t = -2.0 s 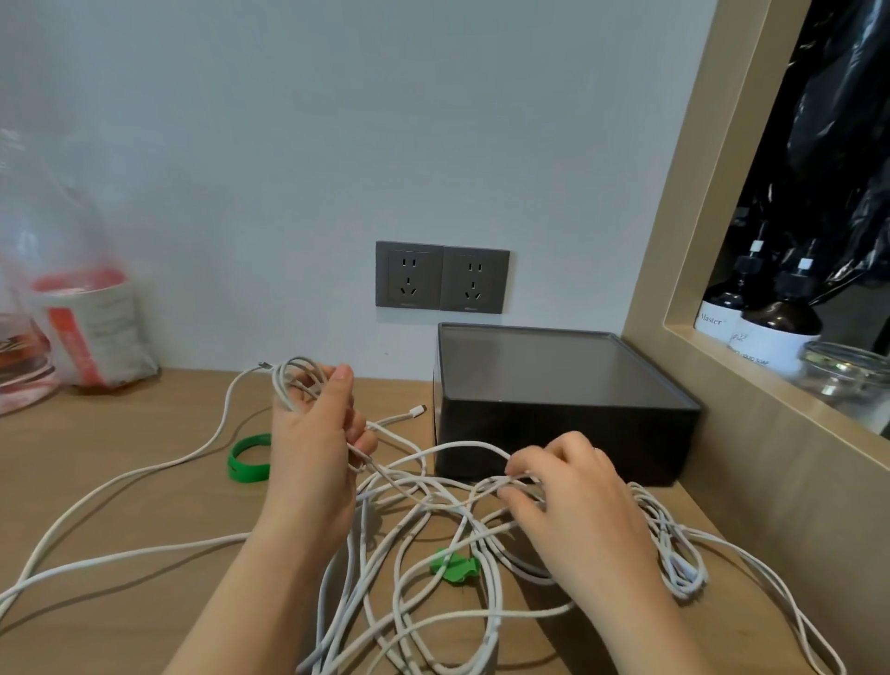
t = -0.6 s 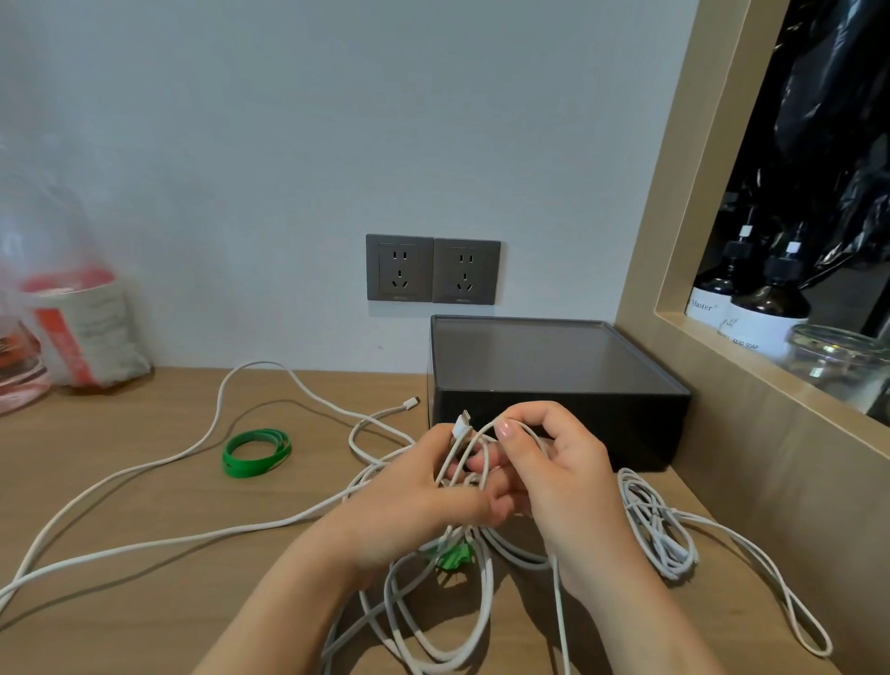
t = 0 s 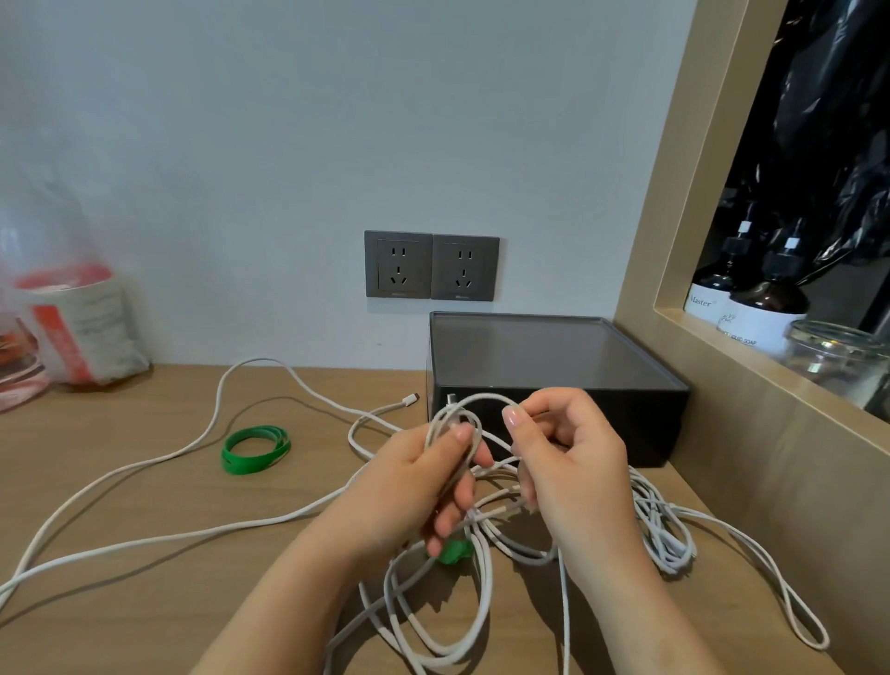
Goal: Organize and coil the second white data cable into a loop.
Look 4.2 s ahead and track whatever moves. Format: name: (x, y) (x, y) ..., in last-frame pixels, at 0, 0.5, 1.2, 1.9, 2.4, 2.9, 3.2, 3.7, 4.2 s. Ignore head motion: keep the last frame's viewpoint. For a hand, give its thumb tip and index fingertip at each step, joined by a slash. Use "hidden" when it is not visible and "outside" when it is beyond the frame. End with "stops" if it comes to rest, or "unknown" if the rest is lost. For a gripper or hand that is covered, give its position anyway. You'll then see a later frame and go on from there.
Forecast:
thin white data cable: (459, 425) (410, 407) (373, 432) (336, 444) (386, 411) (454, 444) (458, 457) (401, 461) (370, 437)
left hand: (473, 418)/(495, 457) (455, 393)/(451, 427) (350, 368)/(378, 390) (303, 358)/(322, 389) (419, 394)/(399, 406) (490, 443)/(471, 452) (485, 461)/(490, 477) (406, 370)/(430, 420) (353, 366)/(399, 404)
right hand: (506, 410)/(509, 412) (469, 431)/(462, 426) (448, 455)/(453, 452) (471, 449)/(471, 452) (449, 461)/(440, 459) (464, 455)/(509, 458) (478, 436)/(500, 449) (502, 417)/(509, 423) (460, 451)/(450, 441)

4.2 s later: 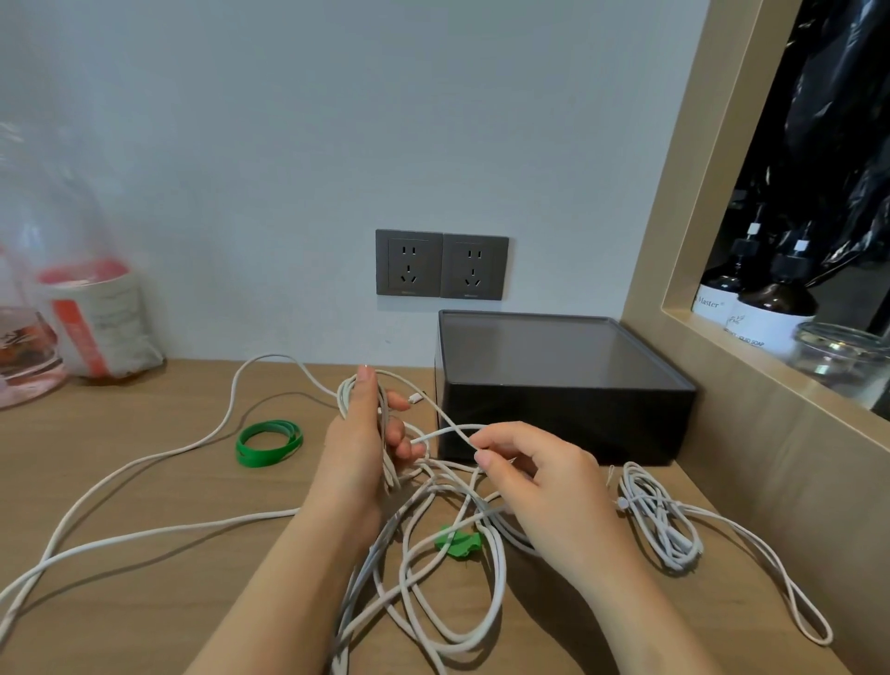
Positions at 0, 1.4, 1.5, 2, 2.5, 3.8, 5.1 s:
thin white data cable: (384, 431) (443, 431) (445, 429) (471, 476) (500, 484) (516, 483) (497, 450)
left hand: (367, 362)/(412, 400) (419, 368)/(452, 395) (430, 370)/(467, 411) (443, 391)/(483, 466) (492, 418)/(515, 457) (499, 447)/(510, 440) (471, 446)/(485, 448)
right hand: (472, 447)/(462, 437) (433, 462)/(434, 461) (418, 469)/(424, 467) (425, 491)/(442, 471) (508, 416)/(509, 435) (529, 404)/(526, 419) (512, 419)/(502, 437)

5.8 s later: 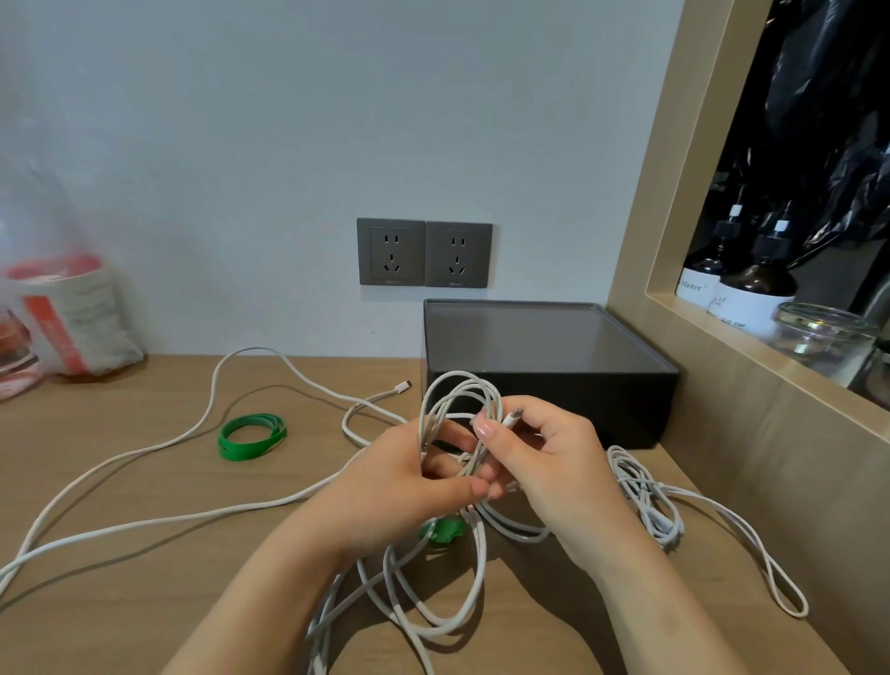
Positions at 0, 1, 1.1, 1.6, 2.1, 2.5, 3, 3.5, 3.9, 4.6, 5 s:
thin white data cable: (459, 418) (410, 401) (403, 395) (404, 392) (409, 395) (401, 398) (408, 395) (414, 403) (411, 399) (436, 387) (432, 392)
flat green cable tie: (445, 529) (430, 527) (439, 513) (452, 424) (453, 416) (448, 417) (489, 407) (485, 412) (493, 394) (440, 417) (430, 416)
left hand: (493, 486)/(489, 452) (417, 432)/(420, 446) (413, 427)/(414, 442) (451, 409)/(456, 424) (451, 417)/(451, 421) (450, 422)/(455, 414) (449, 427)/(441, 418) (460, 433)/(457, 427) (453, 421)/(450, 417) (416, 376)/(441, 402) (382, 363)/(457, 405)
right hand: (474, 415)/(465, 424) (426, 510)/(431, 491) (439, 487)/(438, 501) (458, 420)/(441, 435) (438, 433)/(450, 417) (455, 419)/(443, 417) (542, 386)/(520, 385) (532, 360)/(501, 379) (507, 390)/(491, 371) (454, 411)/(440, 409) (447, 411)/(432, 413)

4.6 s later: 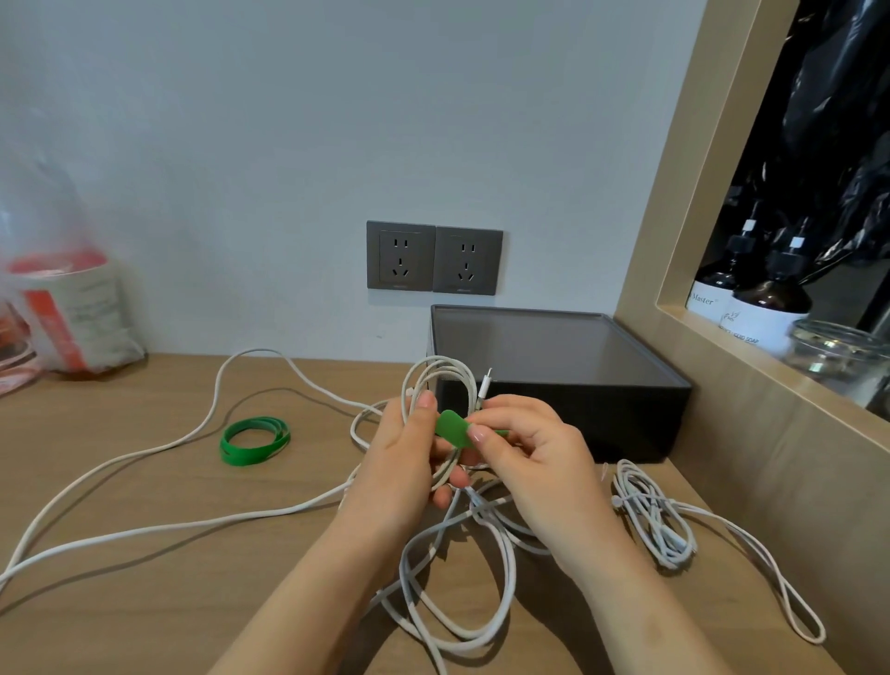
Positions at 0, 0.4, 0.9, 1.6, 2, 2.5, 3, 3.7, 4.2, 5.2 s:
thin white data cable: (448, 397) (444, 401) (457, 386) (515, 417) (502, 416) (505, 445) (502, 443) (523, 469) (524, 466) (523, 475)
flat green cable tie: (455, 429) (445, 428) (441, 425) (480, 416) (479, 435) (481, 456) (481, 449) (490, 467) (489, 464) (492, 474)
left hand: (428, 385)/(452, 412) (394, 371)/(469, 416) (416, 386)/(434, 397) (478, 407)/(497, 422) (471, 419)/(484, 425) (474, 429)/(482, 434) (482, 432)/(479, 426) (488, 451)/(488, 448) (491, 446)/(489, 442) (488, 458)/(484, 462)
right hand: (466, 422)/(454, 419) (461, 422)/(446, 424) (454, 418)/(445, 418) (484, 396)/(487, 372) (473, 414)/(484, 367) (473, 422)/(469, 425) (482, 412)/(478, 412) (502, 474)/(478, 445) (479, 472)/(461, 450) (492, 450)/(481, 447)

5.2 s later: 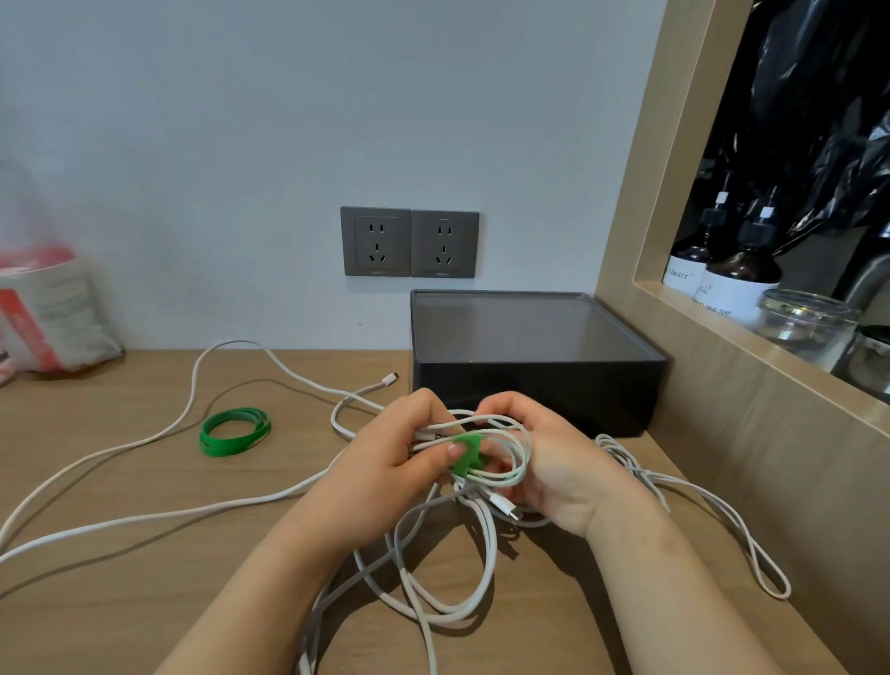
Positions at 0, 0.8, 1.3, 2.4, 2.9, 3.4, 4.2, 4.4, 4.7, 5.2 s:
thin white data cable: (498, 452) (483, 471) (487, 465) (479, 472) (470, 468) (448, 451) (460, 461) stops
flat green cable tie: (467, 452) (466, 452) (466, 457) (461, 451) (459, 451) (435, 426) (446, 441) stops
left hand: (462, 436)/(458, 440) (470, 436)/(480, 425) (465, 437)/(460, 439) (454, 433)/(454, 444) (459, 436)/(456, 437) (434, 405)/(432, 412) (453, 426)/(443, 425) (451, 425)/(450, 408) (445, 421)/(456, 416) (444, 422)/(447, 422)
right hand: (468, 430)/(457, 427) (461, 409)/(448, 420) (458, 411)/(446, 421) (450, 415)/(446, 419) (449, 411)/(435, 406) (448, 410)/(442, 405) (448, 410)/(445, 412) (449, 409)/(445, 415) (448, 412)/(441, 415) (448, 405)/(442, 410)

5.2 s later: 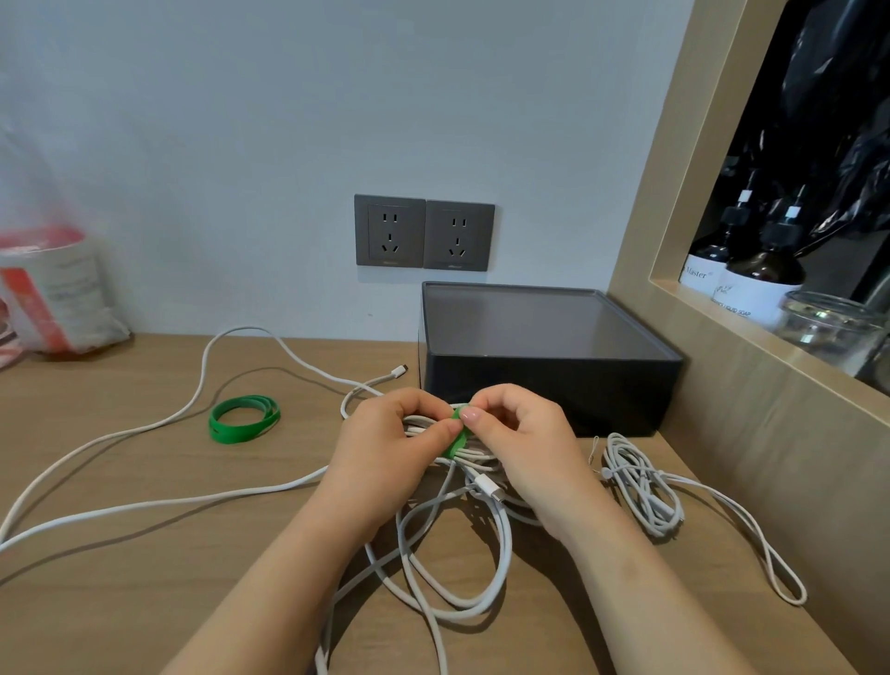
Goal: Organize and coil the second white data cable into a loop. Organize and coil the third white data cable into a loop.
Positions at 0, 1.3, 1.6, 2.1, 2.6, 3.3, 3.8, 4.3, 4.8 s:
thin white data cable: (473, 454) (683, 431) (659, 455) (666, 463) stops
long tangled white cable: (451, 526) (451, 526) (451, 526) (451, 526) (451, 526) (451, 526) (404, 487) (387, 489) (382, 474)
flat green cable tie: (458, 434) (691, 450) (660, 481) (658, 475) (656, 468) stops
green coiled strap: (245, 418) (245, 418) (245, 418) (245, 418) (245, 418) (350, 421) (327, 388) (306, 358) (315, 399)
left hand: (458, 416)/(461, 415) (518, 456)/(522, 430) (535, 477)/(537, 454) (534, 486)/(527, 433) (305, 432)/(328, 420) (338, 392)/(363, 374) (353, 402)/(354, 364) (315, 390)/(335, 368) (325, 329)/(326, 325)
right hand: (462, 399)/(457, 403) (684, 460)/(691, 459) (688, 482)/(654, 457) (629, 463)/(639, 397) (425, 503)/(419, 453) (459, 450)/(448, 453) (397, 454)/(440, 432) (383, 458)/(408, 437) (404, 392)/(415, 382)

